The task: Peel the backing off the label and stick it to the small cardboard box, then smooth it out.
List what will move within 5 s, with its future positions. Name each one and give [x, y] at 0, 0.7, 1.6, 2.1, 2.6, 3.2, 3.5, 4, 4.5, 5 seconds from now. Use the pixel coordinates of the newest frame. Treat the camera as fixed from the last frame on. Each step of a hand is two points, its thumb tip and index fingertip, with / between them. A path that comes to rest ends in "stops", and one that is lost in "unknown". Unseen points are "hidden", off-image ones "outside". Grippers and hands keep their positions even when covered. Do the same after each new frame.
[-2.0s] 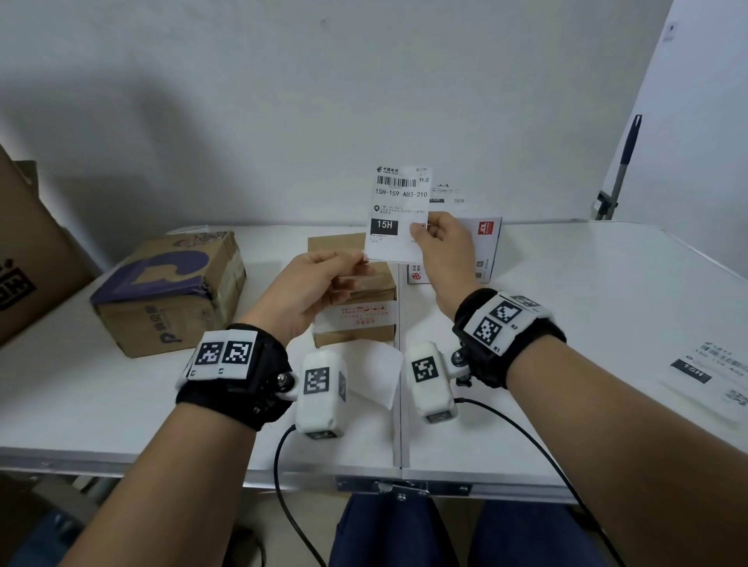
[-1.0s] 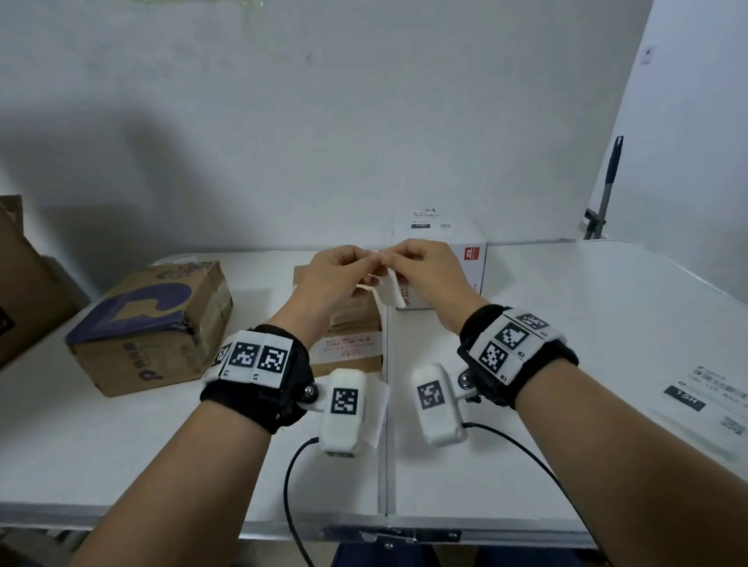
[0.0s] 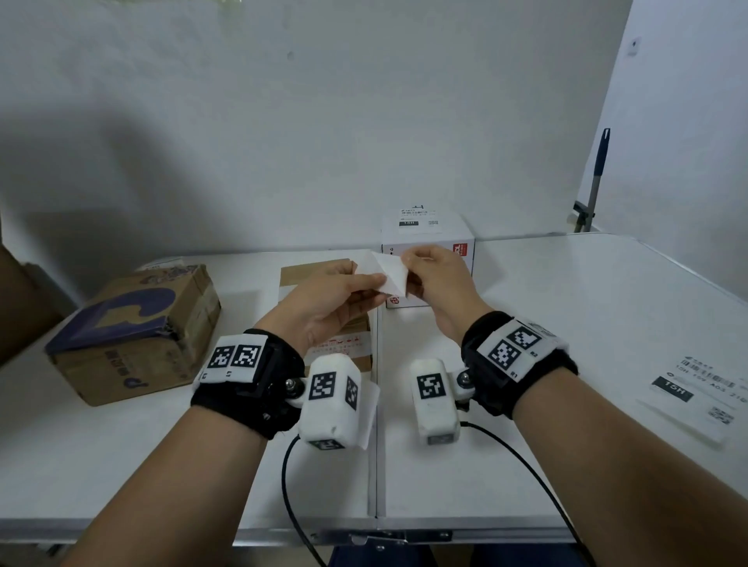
white shipping label: [388, 272] [384, 264] [373, 275] [359, 280] [381, 260] [326, 232] [321, 237] [308, 242] [306, 258] [310, 269]
label backing paper: hidden hidden [315, 279] [287, 282] hidden hidden hidden hidden hidden hidden
left hand: [386, 281]/[382, 272] [379, 275]/[369, 271] [278, 278]/[300, 275] [238, 281]/[260, 277] [205, 314]/[217, 310] [278, 227]/[286, 235] [314, 231]/[317, 233] [307, 225]/[313, 238] [305, 236]/[304, 244] [308, 256]/[305, 261]
right hand: [405, 258]/[402, 259] [400, 250]/[394, 260] [400, 265]/[393, 272] [390, 278]/[380, 280] [406, 259]/[397, 256] [352, 218]/[351, 219] [335, 222]/[337, 225] [308, 241]/[320, 247] [307, 284]/[312, 281] [317, 286]/[314, 289]

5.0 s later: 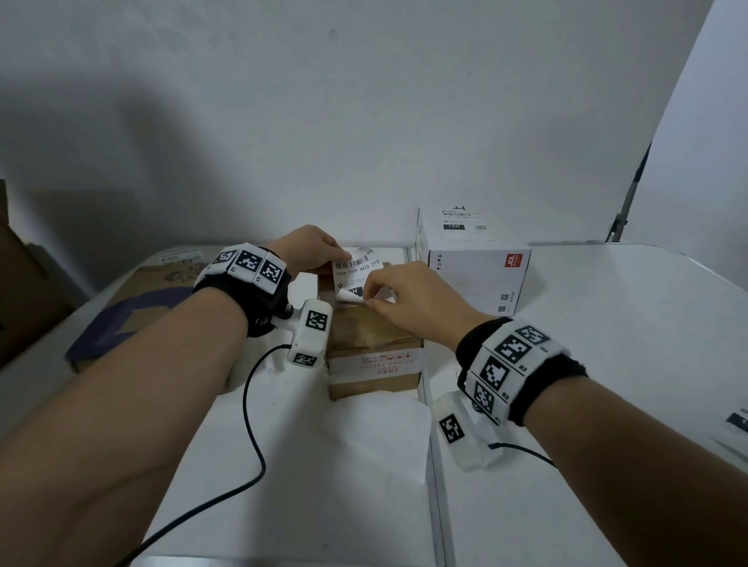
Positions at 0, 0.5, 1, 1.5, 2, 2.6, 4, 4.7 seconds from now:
white shipping label: [354, 275] [354, 280] [352, 279] [352, 287] [354, 289] [357, 292] [355, 290] [357, 299]
left hand: [349, 258]/[343, 263] [351, 261]/[344, 265] [351, 262]/[344, 264] [349, 267]/[343, 270] [351, 267]/[343, 270] [353, 275]/[344, 272] [350, 274]/[345, 273] [345, 313]/[333, 285]
right hand: [368, 296]/[363, 299] [367, 302]/[360, 304] [369, 299]/[364, 301] [369, 309]/[363, 313] [369, 313]/[363, 316] [395, 308]/[357, 299] [371, 310]/[366, 310] [378, 309]/[360, 312]

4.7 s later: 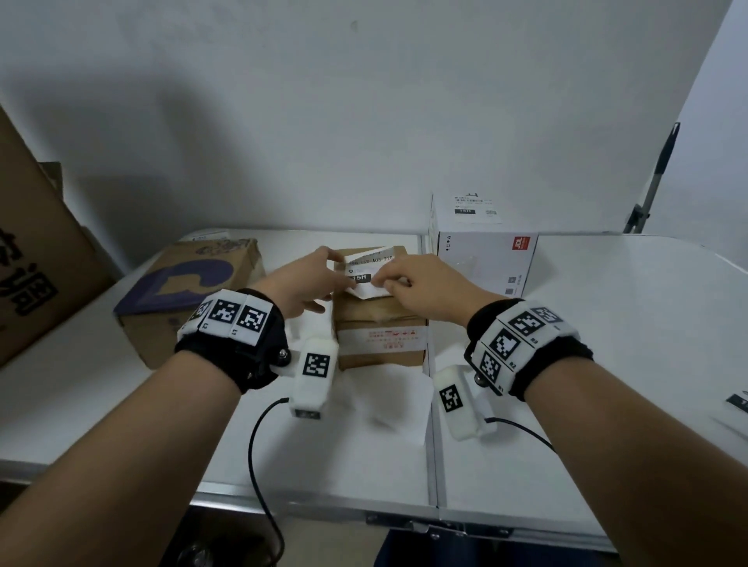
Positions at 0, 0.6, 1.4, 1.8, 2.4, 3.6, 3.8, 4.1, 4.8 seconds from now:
white shipping label: [368, 272] [373, 300] [380, 296] [382, 287] [392, 285] [377, 293] [383, 293] [393, 292] [400, 293]
small brown cardboard box: [380, 312] [380, 312] [383, 334] [383, 326] [390, 332] [391, 330] [395, 330] [397, 329] [405, 331]
left hand: [357, 285]/[346, 261] [358, 303]/[356, 271] [359, 305]/[362, 296] [372, 277]/[354, 257] [414, 335]/[399, 256] [369, 339]/[381, 262] [369, 338]/[380, 265] [371, 339]/[377, 271] [376, 340]/[381, 276]
right hand: [387, 280]/[370, 284] [365, 291]/[360, 275] [383, 268]/[389, 250] [392, 264]/[414, 249] [401, 262]/[428, 251] [385, 276]/[389, 260] [390, 270]/[393, 253] [412, 268]/[409, 261] [415, 270]/[417, 250]

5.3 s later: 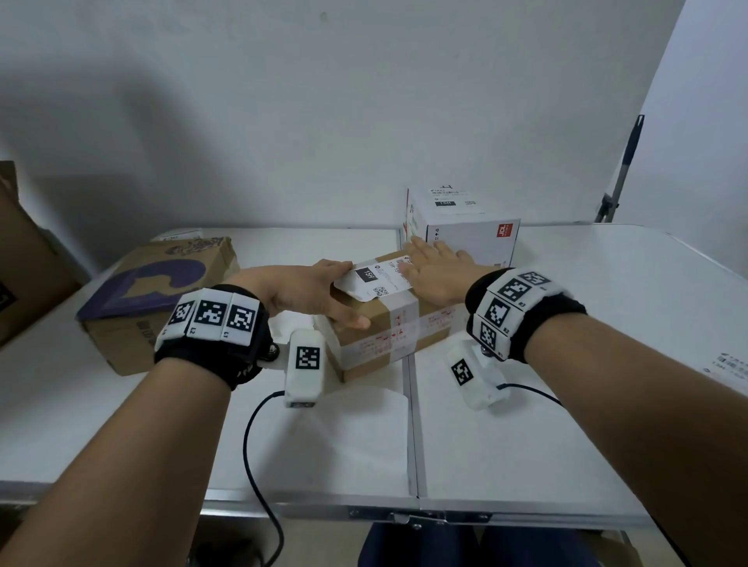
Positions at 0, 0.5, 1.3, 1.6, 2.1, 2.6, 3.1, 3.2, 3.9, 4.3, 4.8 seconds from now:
white shipping label: [376, 278] [365, 291] [379, 294] [380, 294] [372, 289] [372, 285] [369, 290] [369, 291] [356, 290] [400, 276] [392, 279]
small brown cardboard box: [392, 314] [374, 326] [373, 332] [373, 332] [373, 332] [373, 332] [373, 332] [373, 332] [369, 333] [382, 323] [388, 323]
left hand: [370, 326]/[352, 267] [372, 317]/[383, 289] [367, 311]/[374, 309] [365, 311]/[373, 307] [351, 299]/[360, 297] [344, 287]/[356, 291] [342, 307]/[352, 309] [342, 310]/[353, 305] [347, 332]/[342, 280] [344, 331]/[340, 277] [336, 321]/[333, 277]
right hand: [404, 264]/[408, 241] [380, 269]/[381, 245] [379, 270]/[378, 249] [375, 271]/[376, 250] [375, 271]/[376, 250] [378, 273]/[376, 250] [371, 272]/[374, 251] [370, 273]/[373, 252] [362, 281]/[364, 254] [343, 309]/[350, 273] [329, 325]/[343, 290]

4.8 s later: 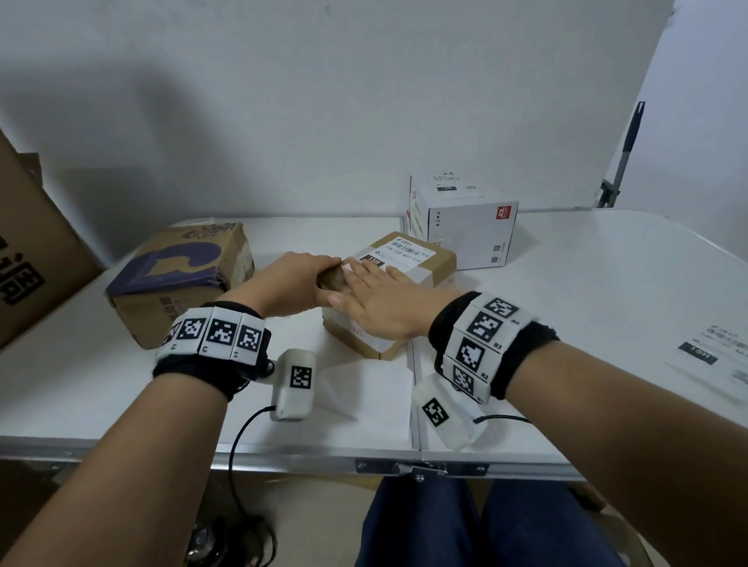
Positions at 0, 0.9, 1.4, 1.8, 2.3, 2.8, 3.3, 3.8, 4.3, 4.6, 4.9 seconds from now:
white shipping label: [395, 256] [378, 254] [370, 258] [387, 244] [383, 248] [353, 211] stops
small brown cardboard box: [392, 295] [385, 288] [385, 293] [383, 297] [386, 292] [387, 288] [387, 288] [392, 288] [369, 274] [356, 260] [350, 245]
left hand: [343, 297]/[339, 257] [377, 291]/[347, 294] [364, 307]/[351, 255] [365, 304]/[357, 260] [352, 299]/[362, 259] [352, 300]/[352, 256] [360, 299]/[351, 255] [367, 300]/[355, 255] [347, 281]/[344, 240] [332, 267]/[327, 251] [329, 245]/[327, 239]
right hand: [337, 296]/[349, 267] [405, 208]/[406, 247] [371, 249]/[379, 231] [352, 257]/[360, 235] [339, 272]/[348, 247] [345, 296]/[350, 264] [369, 299]/[364, 277] [407, 274]/[391, 284] [396, 230]/[381, 245] [388, 200]/[372, 218] [391, 198]/[377, 222]

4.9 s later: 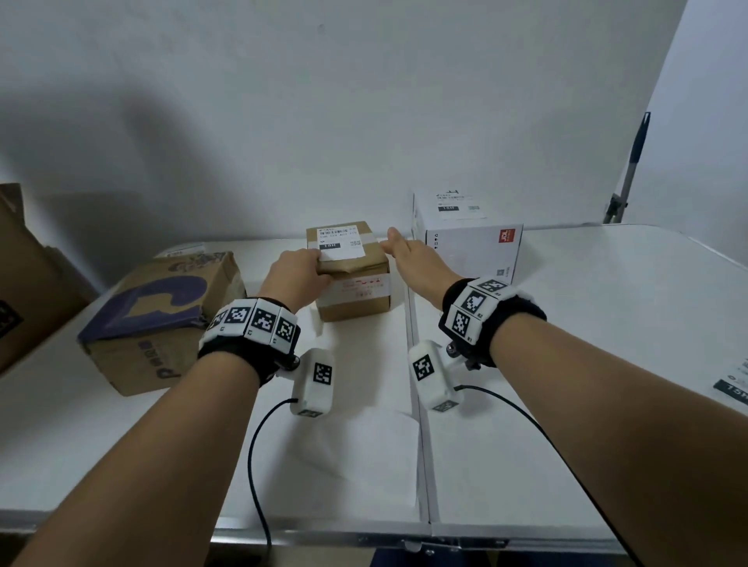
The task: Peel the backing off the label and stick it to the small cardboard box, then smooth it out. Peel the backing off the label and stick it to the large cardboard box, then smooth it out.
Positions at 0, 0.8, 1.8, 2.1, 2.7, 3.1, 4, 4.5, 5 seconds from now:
small brown cardboard box: [348, 271] [355, 246] stops
white shipping label: [733, 386] [733, 386] [704, 381] [643, 384] [465, 269] [376, 270] [309, 292] [315, 295] [306, 289]
left hand: [325, 275]/[323, 268] [438, 255]/[455, 257] [656, 321]/[677, 323] [620, 310]/[640, 309] [420, 264]/[420, 265] [325, 290]/[329, 292] [278, 282]/[289, 282] [290, 282]/[301, 286] [228, 288]/[232, 279]
right hand: [390, 226]/[376, 250] [463, 253]/[455, 277] outside [725, 363]/[707, 362] [520, 231]/[508, 224] [413, 231]/[401, 223] [290, 280]/[290, 275] [297, 275]/[301, 277] [323, 264]/[318, 272]

